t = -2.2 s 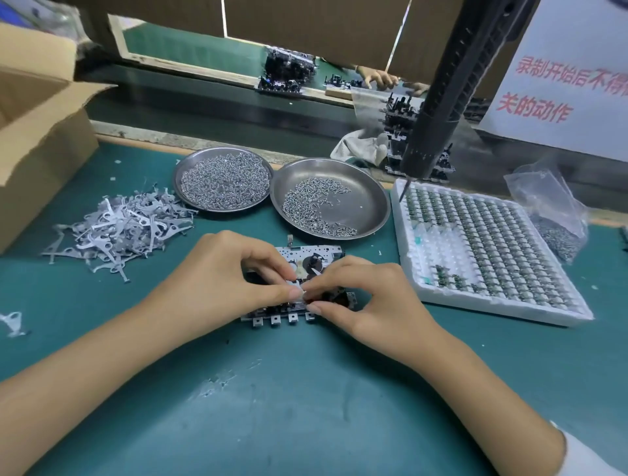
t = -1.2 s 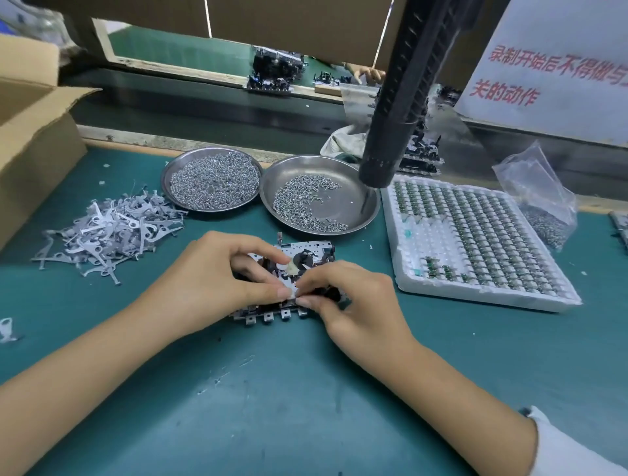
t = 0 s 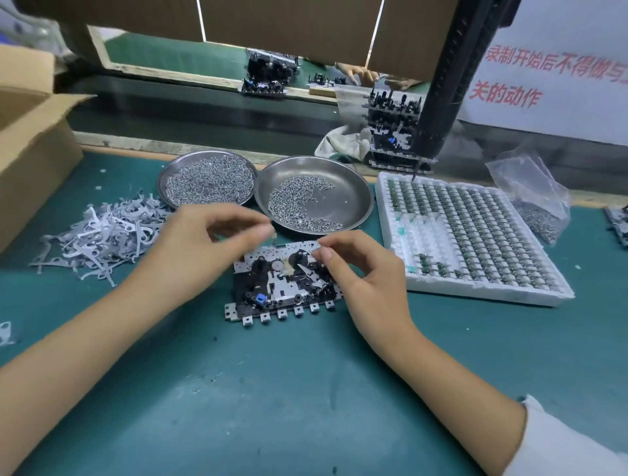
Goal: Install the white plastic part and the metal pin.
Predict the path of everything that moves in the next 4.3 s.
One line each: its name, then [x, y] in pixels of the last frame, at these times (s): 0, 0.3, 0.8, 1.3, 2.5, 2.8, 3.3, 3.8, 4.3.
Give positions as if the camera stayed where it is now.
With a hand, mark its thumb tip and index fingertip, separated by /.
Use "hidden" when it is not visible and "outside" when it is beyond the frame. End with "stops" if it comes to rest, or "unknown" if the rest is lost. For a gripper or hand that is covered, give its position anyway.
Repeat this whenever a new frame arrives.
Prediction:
left hand: [276, 232]/[274, 229] [226, 200]/[223, 187] [224, 174]/[222, 176] [266, 198]/[266, 188] [290, 219]/[287, 208] [289, 218]/[289, 208] [290, 220]/[288, 210] [304, 217]/[297, 194] [309, 221]/[302, 191]
right hand: [321, 252]/[317, 245] [326, 246]/[322, 240] [321, 243]/[311, 236] [326, 218]/[314, 219] [321, 206]/[316, 197] [307, 217]/[306, 207] [311, 208]/[306, 199] [317, 215]/[314, 195] [310, 220]/[305, 195]

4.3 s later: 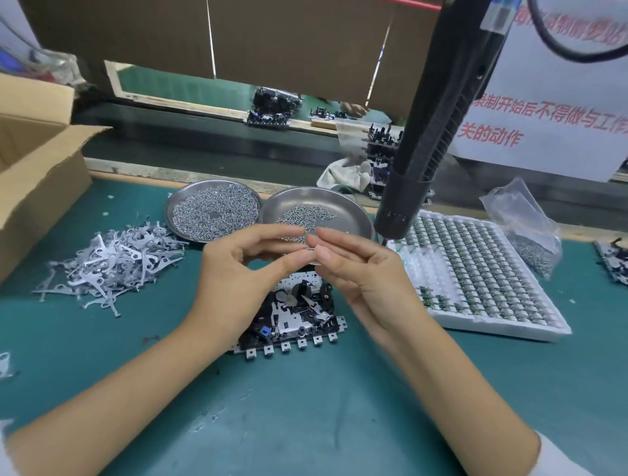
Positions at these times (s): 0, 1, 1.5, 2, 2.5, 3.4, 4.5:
small green and metal component: hidden hidden hidden hidden [333, 260] [328, 264] [284, 316]
left hand: [317, 257]/[310, 227] [304, 240]/[304, 221] [303, 241]/[300, 221] [317, 261]/[321, 241] [326, 269]/[334, 249] [328, 272]/[334, 249] [287, 288]/[294, 292]
right hand: [317, 255]/[313, 230] [434, 246]/[412, 235] [437, 235]/[410, 229] [388, 296]/[379, 288] [336, 272]/[331, 252] [334, 272]/[326, 254] [292, 330]/[285, 325]

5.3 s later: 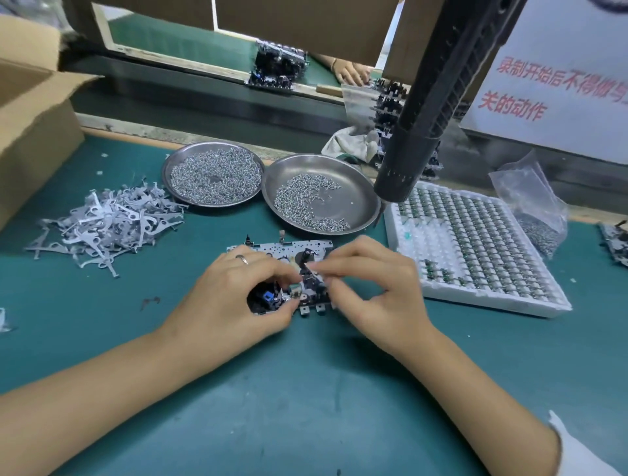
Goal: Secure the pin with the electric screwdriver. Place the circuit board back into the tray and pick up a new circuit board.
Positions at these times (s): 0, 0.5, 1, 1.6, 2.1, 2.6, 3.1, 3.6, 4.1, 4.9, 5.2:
black and silver mechanism board: [283, 278] [290, 274] [283, 276] [282, 278] [282, 278] [284, 279] [288, 281] [328, 329] outside stops
black and silver mechanism board: hidden hidden hidden hidden hidden hidden hidden [418, 152] [418, 152] [418, 152] [406, 136]
black electric screwdriver: [446, 78] [463, 36] [392, 107] [390, 116] [392, 121] [401, 118] [465, 34] stops
left hand: [296, 305]/[301, 283] [302, 305]/[308, 287] [296, 306]/[298, 287] [297, 303]/[296, 289] [297, 303]/[296, 288] [294, 304]/[301, 284] [290, 256]/[290, 235] [233, 210]/[247, 199] [237, 214]/[256, 207] unknown
right hand: [329, 269]/[313, 261] [403, 51]/outside [318, 132]/[339, 126] [315, 146]/[332, 141] [316, 149]/[337, 141] [331, 147]/[352, 134] [373, 213]/[390, 186] [276, 384]/[283, 370] [571, 391]/[565, 354] [345, 252]/[344, 212] [354, 245]/[358, 200]

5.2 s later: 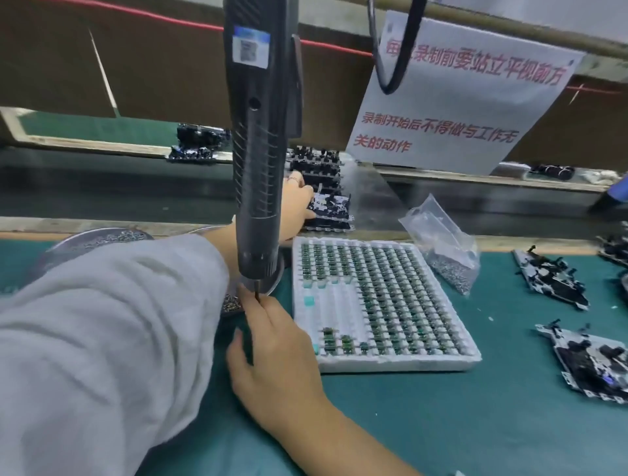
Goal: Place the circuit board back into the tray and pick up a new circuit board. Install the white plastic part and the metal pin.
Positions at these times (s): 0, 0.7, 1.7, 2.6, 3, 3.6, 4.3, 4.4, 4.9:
black and silver mechanism board: [294, 201] [228, 164] [147, 383] [150, 374] stops
right hand: [235, 328]/[237, 276] [246, 319]/[249, 270] [158, 423]/[166, 367] [186, 379]/[186, 346] [188, 379]/[188, 353] [192, 375]/[191, 354] [189, 379]/[192, 365] [189, 381]/[192, 366] [187, 379]/[189, 360]

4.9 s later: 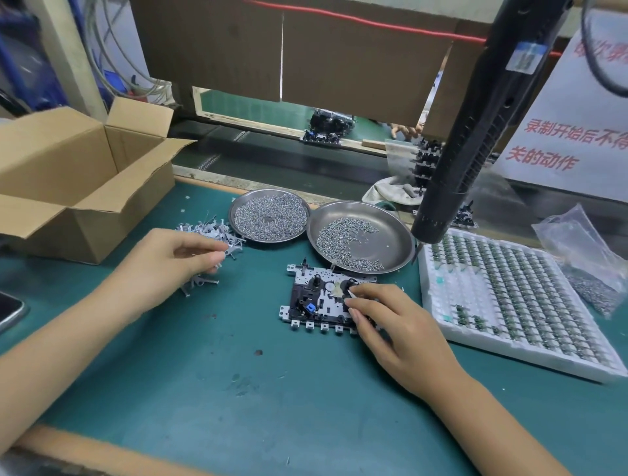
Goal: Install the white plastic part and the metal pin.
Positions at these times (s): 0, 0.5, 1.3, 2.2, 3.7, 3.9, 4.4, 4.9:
white plastic lever: [224, 252] [347, 282] [338, 294] [330, 300] stops
left hand: [225, 252]/[230, 244] [348, 283]/[355, 281] [339, 297]/[341, 304] [328, 282]/[334, 281] [345, 268]/[352, 256] [345, 266]/[349, 261] [349, 267]/[351, 260] [358, 260]/[348, 237]
right hand: [354, 309]/[348, 299] [364, 281]/[360, 274] [356, 301]/[347, 293] [355, 299]/[342, 291] [368, 248]/[361, 235] [377, 257]/[367, 258] [367, 251]/[360, 245] [356, 256]/[355, 237]

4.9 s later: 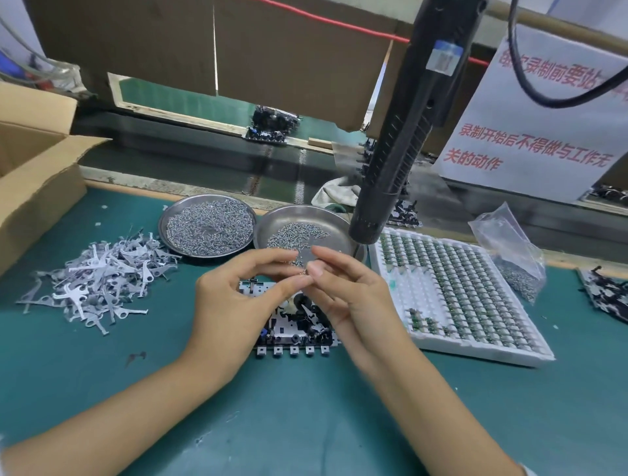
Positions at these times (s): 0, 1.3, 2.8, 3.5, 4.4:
left hand: [311, 278]/[299, 252] [307, 278]/[301, 261] [301, 267]/[301, 256] [314, 291]/[312, 281] [318, 295]/[322, 275]
right hand: [309, 272]/[307, 251] [319, 269]/[314, 253] [447, 260]/[440, 266] [315, 298]/[321, 273] [324, 293]/[321, 276]

